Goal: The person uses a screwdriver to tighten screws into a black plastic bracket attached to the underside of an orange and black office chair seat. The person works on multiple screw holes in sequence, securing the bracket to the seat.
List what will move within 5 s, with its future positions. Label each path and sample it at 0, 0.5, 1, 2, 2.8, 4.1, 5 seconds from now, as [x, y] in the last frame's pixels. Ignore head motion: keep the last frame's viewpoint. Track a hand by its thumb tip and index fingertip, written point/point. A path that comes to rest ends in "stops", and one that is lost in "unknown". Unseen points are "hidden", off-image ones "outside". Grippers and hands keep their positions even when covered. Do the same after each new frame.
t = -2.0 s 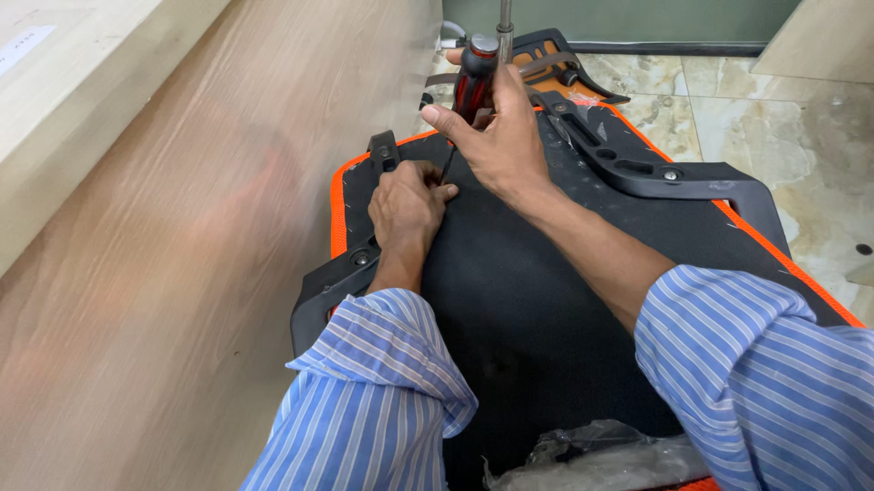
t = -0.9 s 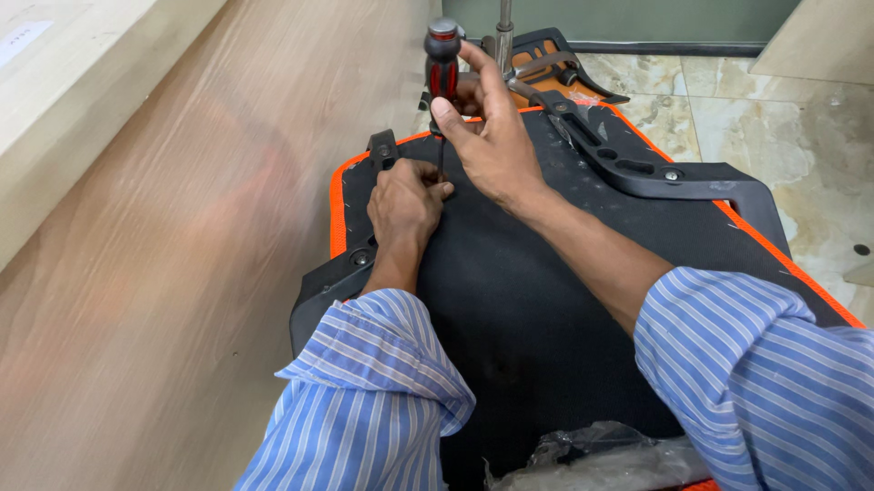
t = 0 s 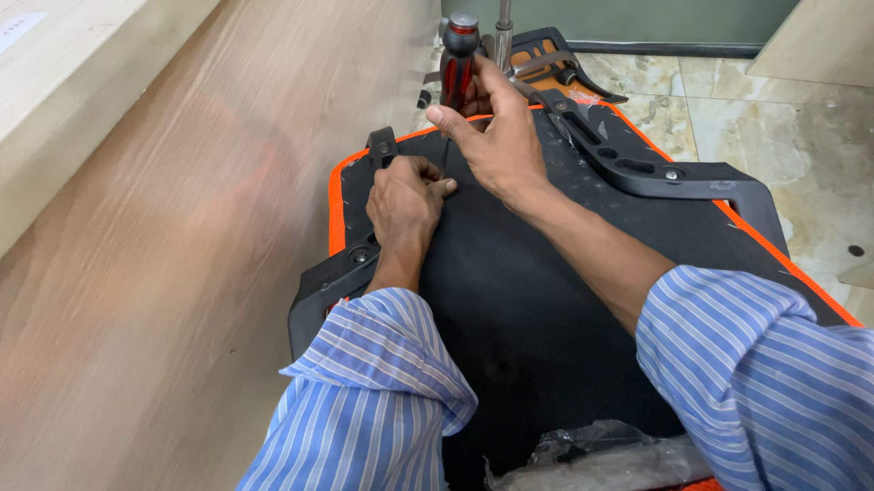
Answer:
red and black screwdriver: [455, 83] [438, 84] [457, 89] [473, 86] [467, 84] [451, 73] [447, 74]
right hand: [427, 113]/[452, 61] [416, 123]/[438, 73] [424, 123]/[460, 50] [430, 114]/[452, 74] [428, 117]/[445, 91] [437, 102]/[464, 37] [429, 96]/[458, 33]

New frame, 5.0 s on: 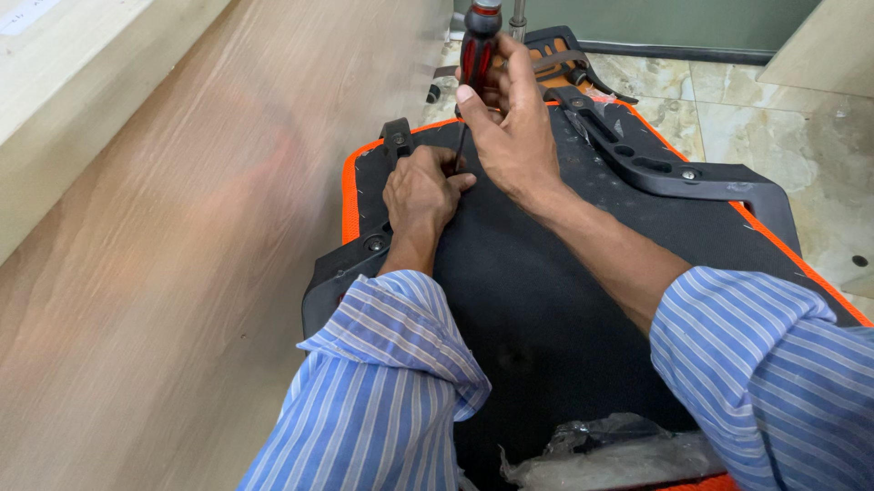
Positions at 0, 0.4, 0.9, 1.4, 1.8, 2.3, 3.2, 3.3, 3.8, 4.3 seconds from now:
right hand: [456, 91]/[487, 28] [435, 105]/[477, 34] [447, 100]/[482, 30] [458, 94]/[477, 33] [441, 98]/[472, 44] [439, 92]/[474, 36] [433, 105]/[467, 42] [432, 110]/[473, 34] [441, 100]/[472, 54] [433, 113]/[481, 35]

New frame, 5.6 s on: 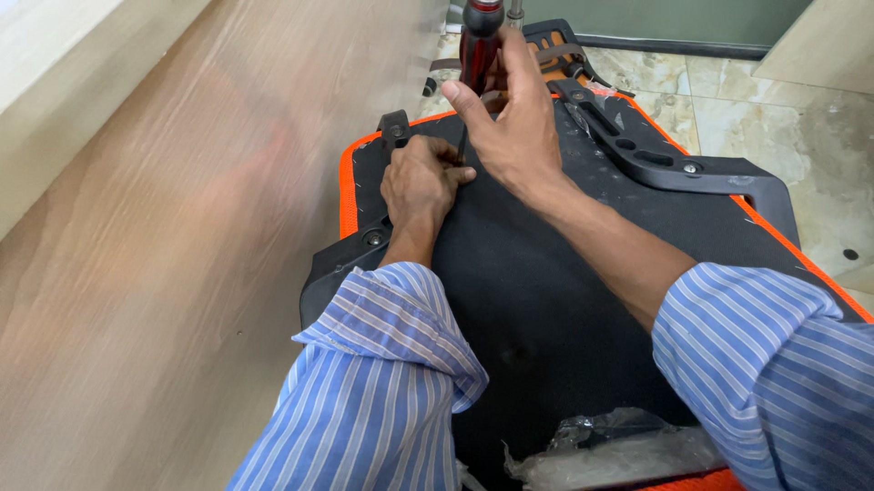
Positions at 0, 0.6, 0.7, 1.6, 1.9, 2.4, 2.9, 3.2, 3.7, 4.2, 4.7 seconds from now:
red and black screwdriver: [475, 64] [484, 63] [488, 63] [500, 69] [501, 69] [484, 83] [461, 99] [456, 106] [445, 122] [439, 140] [419, 140]
left hand: [471, 173]/[456, 160] [472, 172]/[447, 156] [470, 172]/[446, 161] [456, 166]/[446, 162] [428, 137]/[427, 134] [351, 164]/[364, 165] [348, 155]/[365, 153] [357, 154]/[353, 140] [344, 168]/[338, 141] [330, 152]/[336, 129] [326, 145]/[340, 143]
right hand: [447, 89]/[482, 28] [462, 99]/[508, 23] [465, 95]/[508, 20] [466, 73]/[511, 26] [462, 72]/[514, 24] [447, 98]/[507, 30] [439, 114]/[500, 38] [434, 115]/[476, 59] [432, 128]/[455, 93] [431, 138]/[443, 112] [408, 150]/[423, 115]

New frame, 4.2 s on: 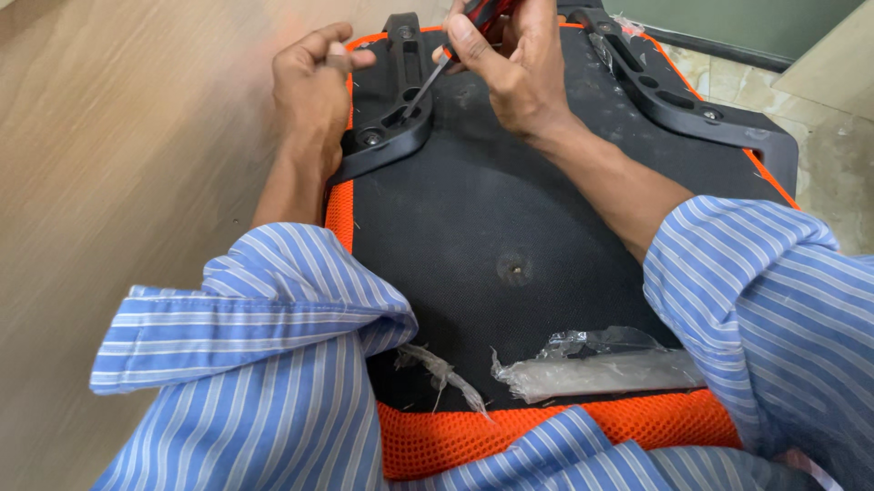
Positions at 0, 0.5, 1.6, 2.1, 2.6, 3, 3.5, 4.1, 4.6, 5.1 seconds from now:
red and black screwdriver: [462, 34] [441, 25] outside outside outside outside outside outside outside outside
left hand: [341, 38]/[350, 15] [337, 26]/[353, 31] [387, 122]/[387, 103] [385, 121]/[382, 104] [384, 123]/[378, 116] [382, 124]/[379, 110] [385, 131]/[379, 121] stops
right hand: [454, 27]/[471, 2] [427, 32]/outside [348, 20]/outside [338, 11]/outside [323, 21]/outside outside outside outside outside outside

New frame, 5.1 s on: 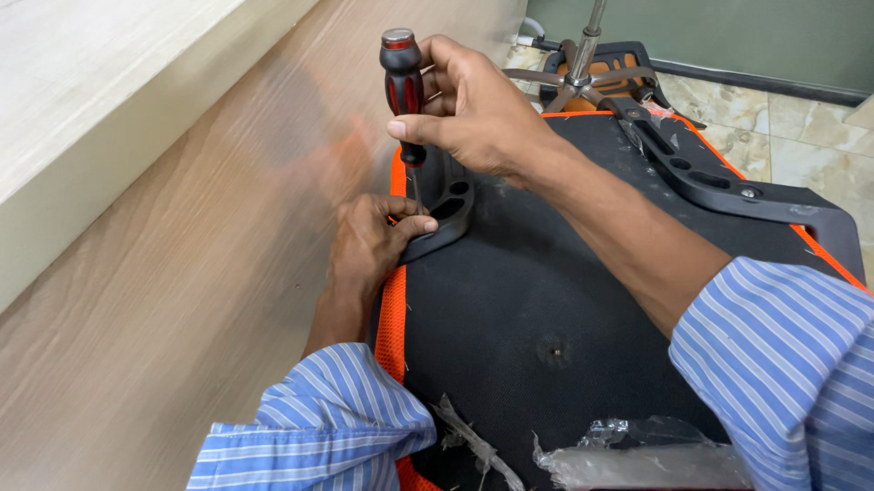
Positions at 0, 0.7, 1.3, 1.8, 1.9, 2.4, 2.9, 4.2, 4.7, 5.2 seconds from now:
red and black screwdriver: [407, 112] [408, 110] [429, 110] [424, 110] [424, 111] [412, 110] [421, 110] [423, 113] [418, 111] [418, 107]
right hand: [393, 129]/[392, 74] [402, 119]/[406, 44] [420, 110]/[423, 70] [411, 95]/[423, 12] [397, 91]/[415, 23] [386, 127]/[416, 24] [398, 102]/[423, 23] [395, 95]/[419, 19] [390, 83]/[411, 1] [396, 84]/[404, 13]

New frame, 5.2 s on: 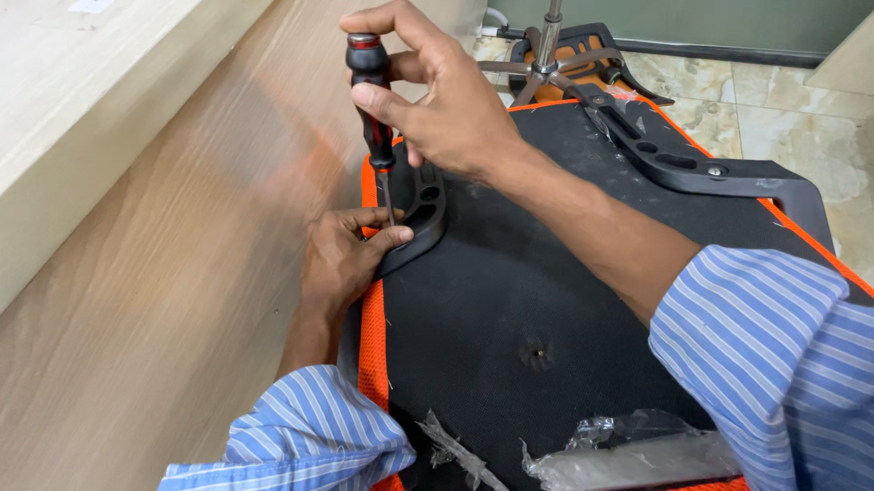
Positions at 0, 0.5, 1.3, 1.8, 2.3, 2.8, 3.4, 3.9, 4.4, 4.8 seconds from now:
right hand: [348, 96]/[351, 22] [351, 101]/[347, 26] [324, 112]/[331, 19] [349, 104]/[359, 22] [323, 132]/[349, 16] [329, 116]/[359, 12] [369, 105]/[384, 35] [334, 115]/[366, 25] [365, 103]/[367, 30] [346, 120]/[363, 24]

